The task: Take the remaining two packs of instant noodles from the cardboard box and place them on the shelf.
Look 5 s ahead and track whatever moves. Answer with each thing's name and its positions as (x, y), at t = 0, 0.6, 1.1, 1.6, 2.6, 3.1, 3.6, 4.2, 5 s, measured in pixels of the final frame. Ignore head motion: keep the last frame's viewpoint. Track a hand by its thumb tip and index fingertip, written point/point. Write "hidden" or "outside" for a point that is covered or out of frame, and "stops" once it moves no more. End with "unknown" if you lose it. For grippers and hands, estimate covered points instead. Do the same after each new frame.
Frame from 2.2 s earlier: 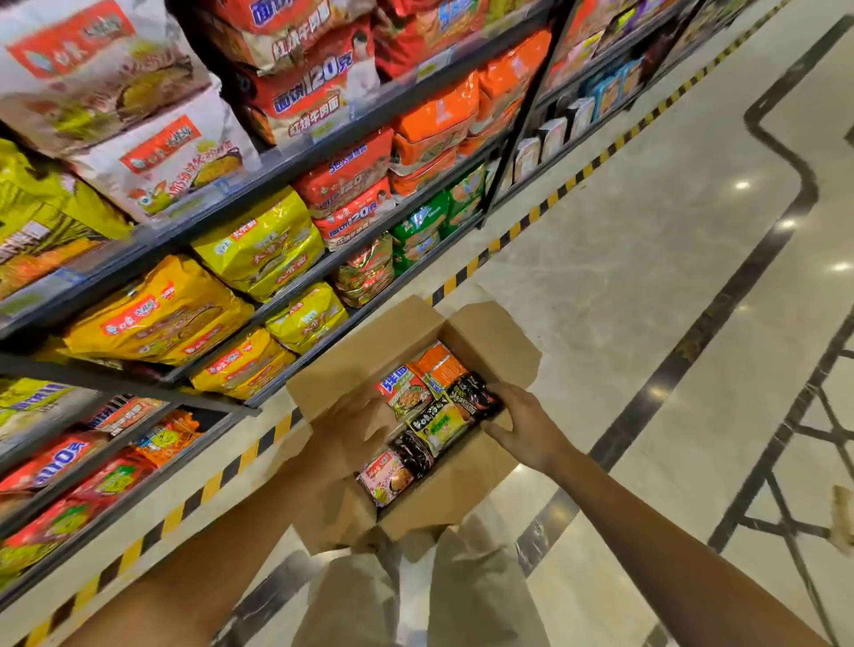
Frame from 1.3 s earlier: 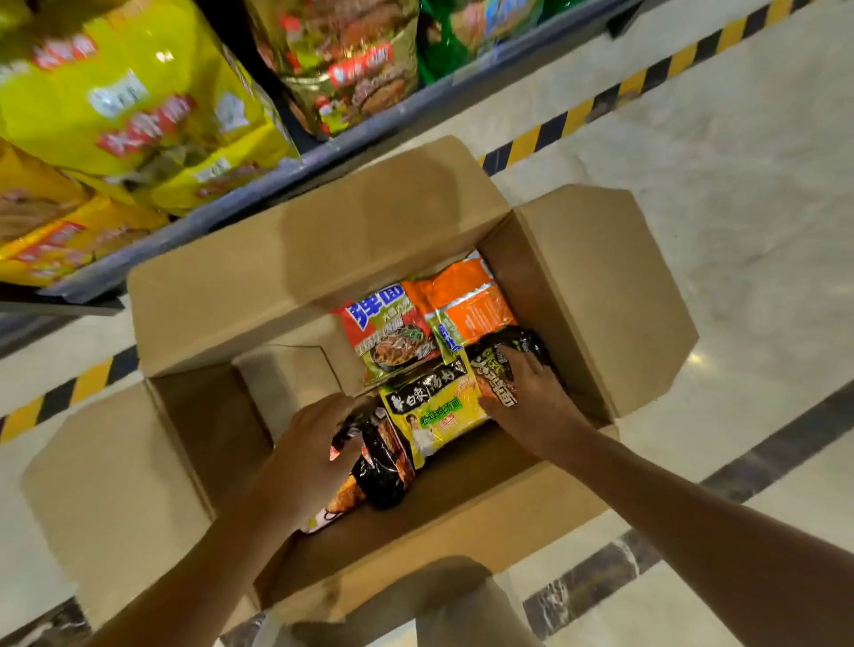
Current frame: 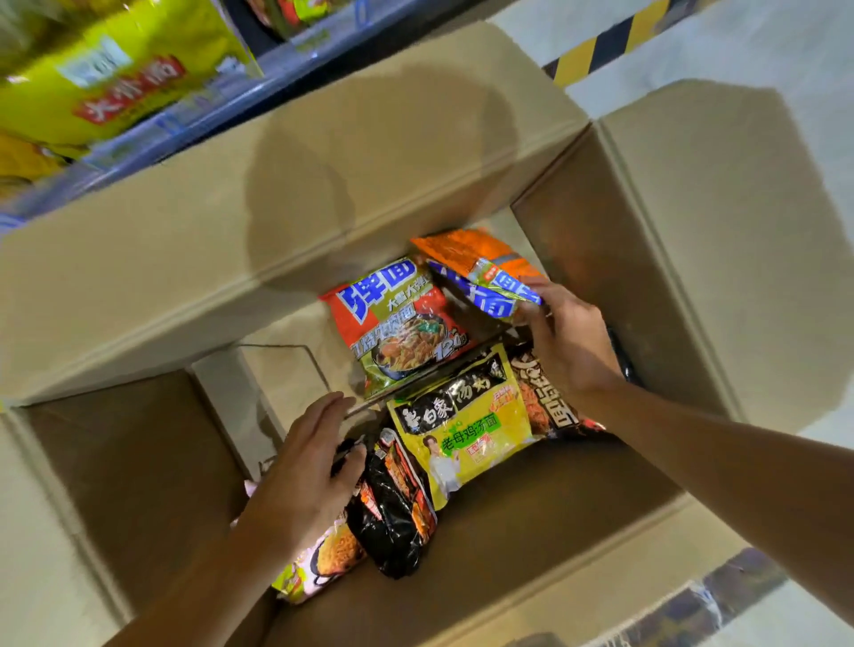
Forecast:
red noodle pack with blue lettering: (396, 320) (398, 318) (403, 317) (284, 409) hidden hidden hidden hidden hidden
orange noodle pack with blue lettering: (483, 271) (510, 279) (517, 279) (571, 266) hidden hidden hidden hidden hidden
left hand: (364, 443)/(355, 393) (387, 341)/(357, 334) (404, 335)/(384, 337) (283, 445)/(250, 373) unknown
right hand: (525, 298)/(521, 286) (560, 264)/(560, 268) (521, 315)/(559, 269) (594, 353)/(702, 238) unknown

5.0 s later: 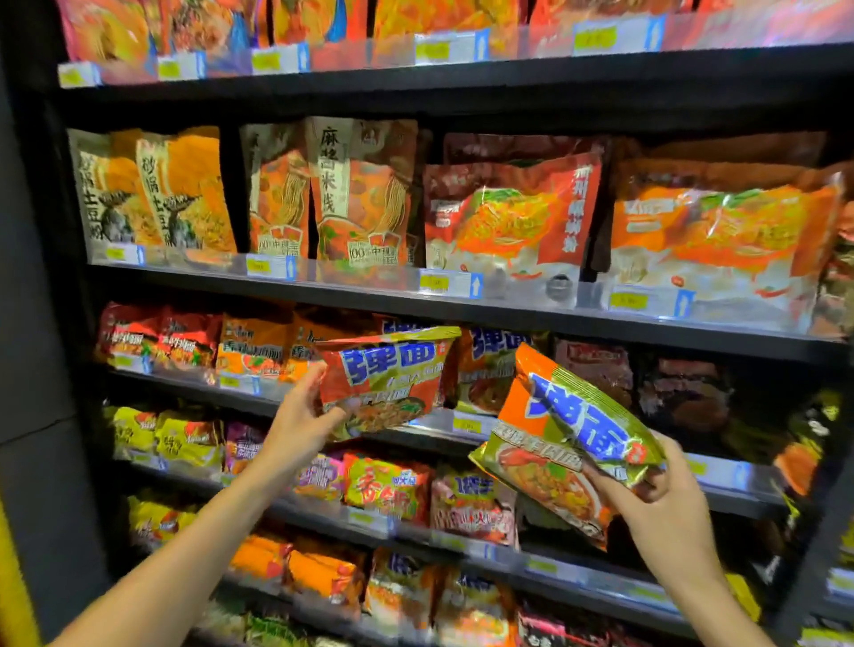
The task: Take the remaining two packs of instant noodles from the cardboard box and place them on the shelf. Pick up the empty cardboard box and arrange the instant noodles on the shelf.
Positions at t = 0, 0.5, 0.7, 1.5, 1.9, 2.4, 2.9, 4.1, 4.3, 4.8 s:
red noodle pack with blue lettering: (387, 380) (401, 359) (412, 361) (388, 356) (388, 356) (388, 356) (388, 356) hidden hidden hidden
orange noodle pack with blue lettering: (567, 443) (521, 403) (521, 401) (482, 387) (479, 374) (478, 370) (478, 370) hidden hidden hidden
left hand: (361, 403)/(354, 370) (373, 369)/(375, 342) (382, 362)/(381, 354) (398, 411)/(408, 390) (398, 415)/(408, 386) (422, 412)/(429, 390) (416, 417)/(424, 389) outside unknown
right hand: (586, 474)/(618, 433) (542, 439)/(570, 400) (542, 437)/(569, 399) (500, 382)/(516, 364) (512, 377)/(527, 385) (447, 417)/(454, 396) (463, 419)/(471, 393) unknown

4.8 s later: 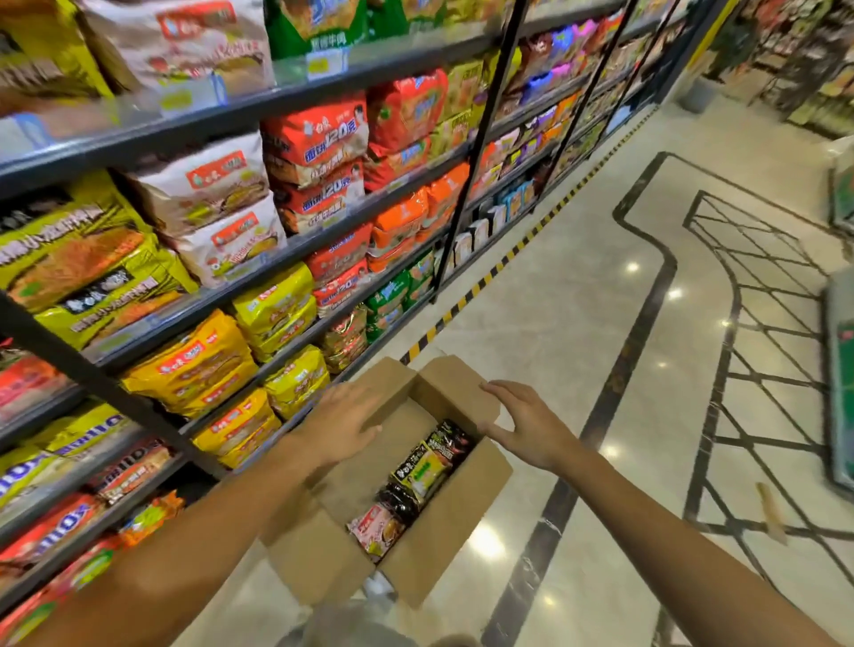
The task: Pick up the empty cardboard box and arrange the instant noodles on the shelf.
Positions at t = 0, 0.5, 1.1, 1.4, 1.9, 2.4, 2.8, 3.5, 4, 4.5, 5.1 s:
pink noodle pack: (375, 530) (375, 530) (375, 530) (375, 530) (376, 524) (381, 531) (378, 519) (359, 481) (270, 402) (177, 368) outside
black noodle pack with red label: (399, 502) (399, 502) (399, 502) (399, 502) (398, 499) (401, 494) (404, 480) (396, 448) (362, 381) (348, 328) (269, 328)
left hand: (382, 426)/(383, 391) (362, 461)/(351, 461) (375, 509)/(366, 501) (375, 517)/(367, 508) (369, 531)/(354, 510) (371, 529)/(360, 522) (383, 523)/(365, 516) (360, 488)/(354, 486) (268, 411)/(258, 408) (163, 395)/(153, 384) outside
right hand: (479, 422)/(483, 385) (429, 440)/(431, 420) (403, 503)/(402, 488) (391, 515)/(395, 500) (384, 524)/(397, 499) (399, 508)/(403, 502) (410, 481)/(413, 472) (407, 449)/(408, 440) (377, 381)/(377, 371) (373, 331)/(372, 312) (316, 330)/(304, 297)

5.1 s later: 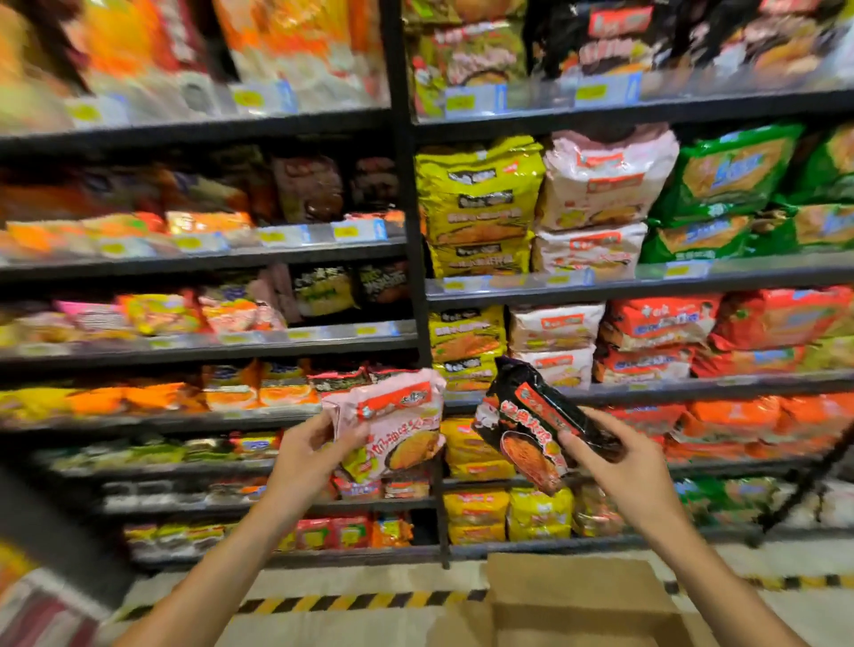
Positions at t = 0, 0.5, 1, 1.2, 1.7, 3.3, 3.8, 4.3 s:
pink noodle pack: (390, 426) (211, 364) (201, 264) (225, 211) (291, 183) (305, 194) stops
black noodle pack with red label: (536, 424) (373, 356) (309, 304) (327, 269) (348, 229) (363, 243) (353, 201) (345, 181)
black noodle pack with red label: (374, 219) (374, 219) (374, 219) (374, 219) hidden (379, 210) (370, 188) hidden
left hand: (366, 429)/(369, 426) (165, 369)/(168, 354) (145, 267)/(135, 258) (173, 212)/(174, 204) (251, 180)/(252, 167) (339, 217)/(361, 207) (335, 174)/(334, 180) (314, 204)/(308, 207)
right hand: (565, 441)/(568, 416) (380, 362)/(391, 337) (310, 307)/(302, 284) (330, 273)/(325, 249) (350, 228)/(354, 205) (364, 246)/(363, 216) (352, 202)/(355, 175) (345, 161)/(348, 139)

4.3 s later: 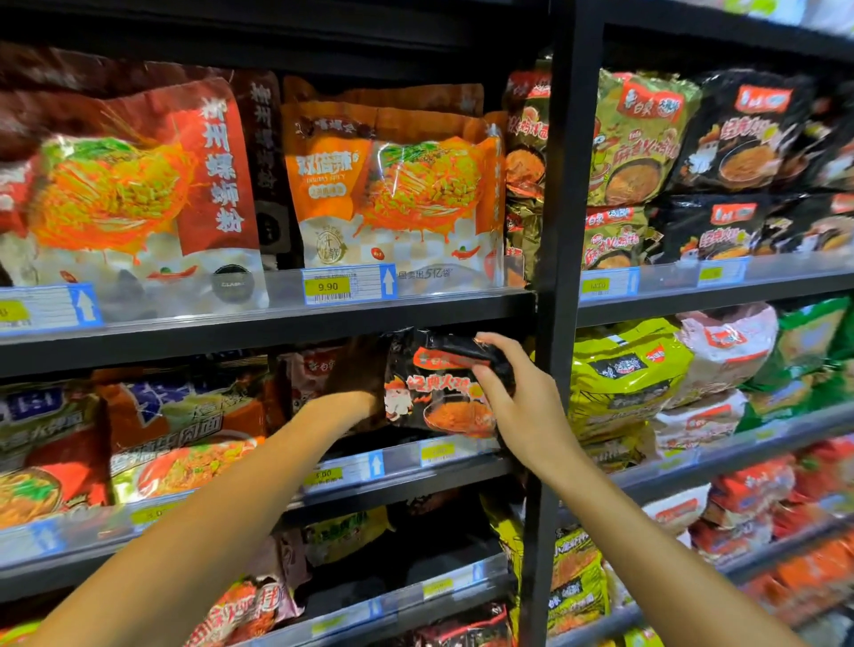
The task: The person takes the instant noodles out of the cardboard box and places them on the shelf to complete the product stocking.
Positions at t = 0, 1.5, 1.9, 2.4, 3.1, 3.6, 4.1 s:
left hand: (378, 410)/(369, 416) (409, 466)/(397, 429) outside outside outside outside outside
right hand: (479, 367)/(477, 336) (462, 470)/(455, 421) outside outside outside outside outside

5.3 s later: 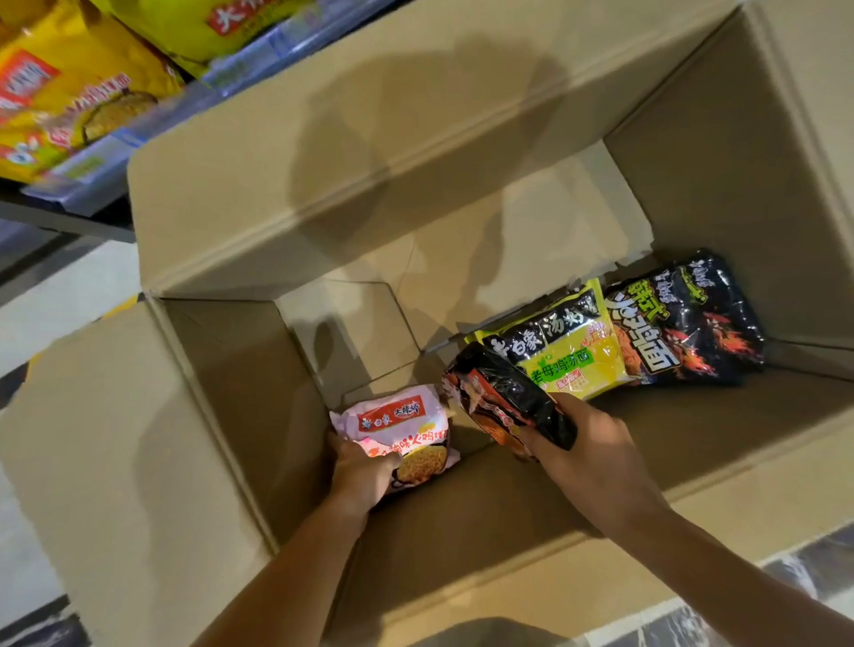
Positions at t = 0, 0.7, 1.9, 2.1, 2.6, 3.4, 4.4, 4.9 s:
pink noodle pack: (399, 436) (364, 413) hidden hidden hidden hidden hidden hidden
black noodle pack with red label: (507, 399) (551, 406) hidden hidden hidden hidden hidden hidden
left hand: (399, 458)/(349, 430) (354, 435)/(335, 430) unknown
right hand: (524, 433)/(529, 420) (586, 454)/(593, 394) unknown

